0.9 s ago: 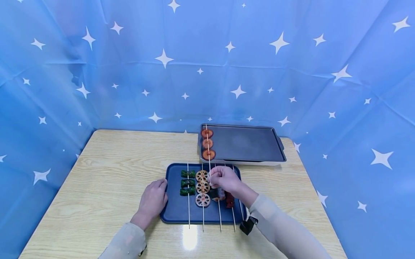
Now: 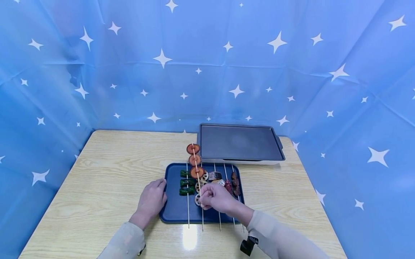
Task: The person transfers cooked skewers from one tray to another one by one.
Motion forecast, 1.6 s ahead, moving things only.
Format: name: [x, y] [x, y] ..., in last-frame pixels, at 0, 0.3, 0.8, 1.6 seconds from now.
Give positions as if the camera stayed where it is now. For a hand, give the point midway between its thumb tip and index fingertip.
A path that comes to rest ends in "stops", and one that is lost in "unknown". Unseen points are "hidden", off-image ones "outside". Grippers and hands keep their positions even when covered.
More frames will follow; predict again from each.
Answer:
skewer with three round reddish-brown slices: [195, 160] [189, 169] [180, 176] hidden
right hand: [207, 200] [201, 209] [190, 217] unknown

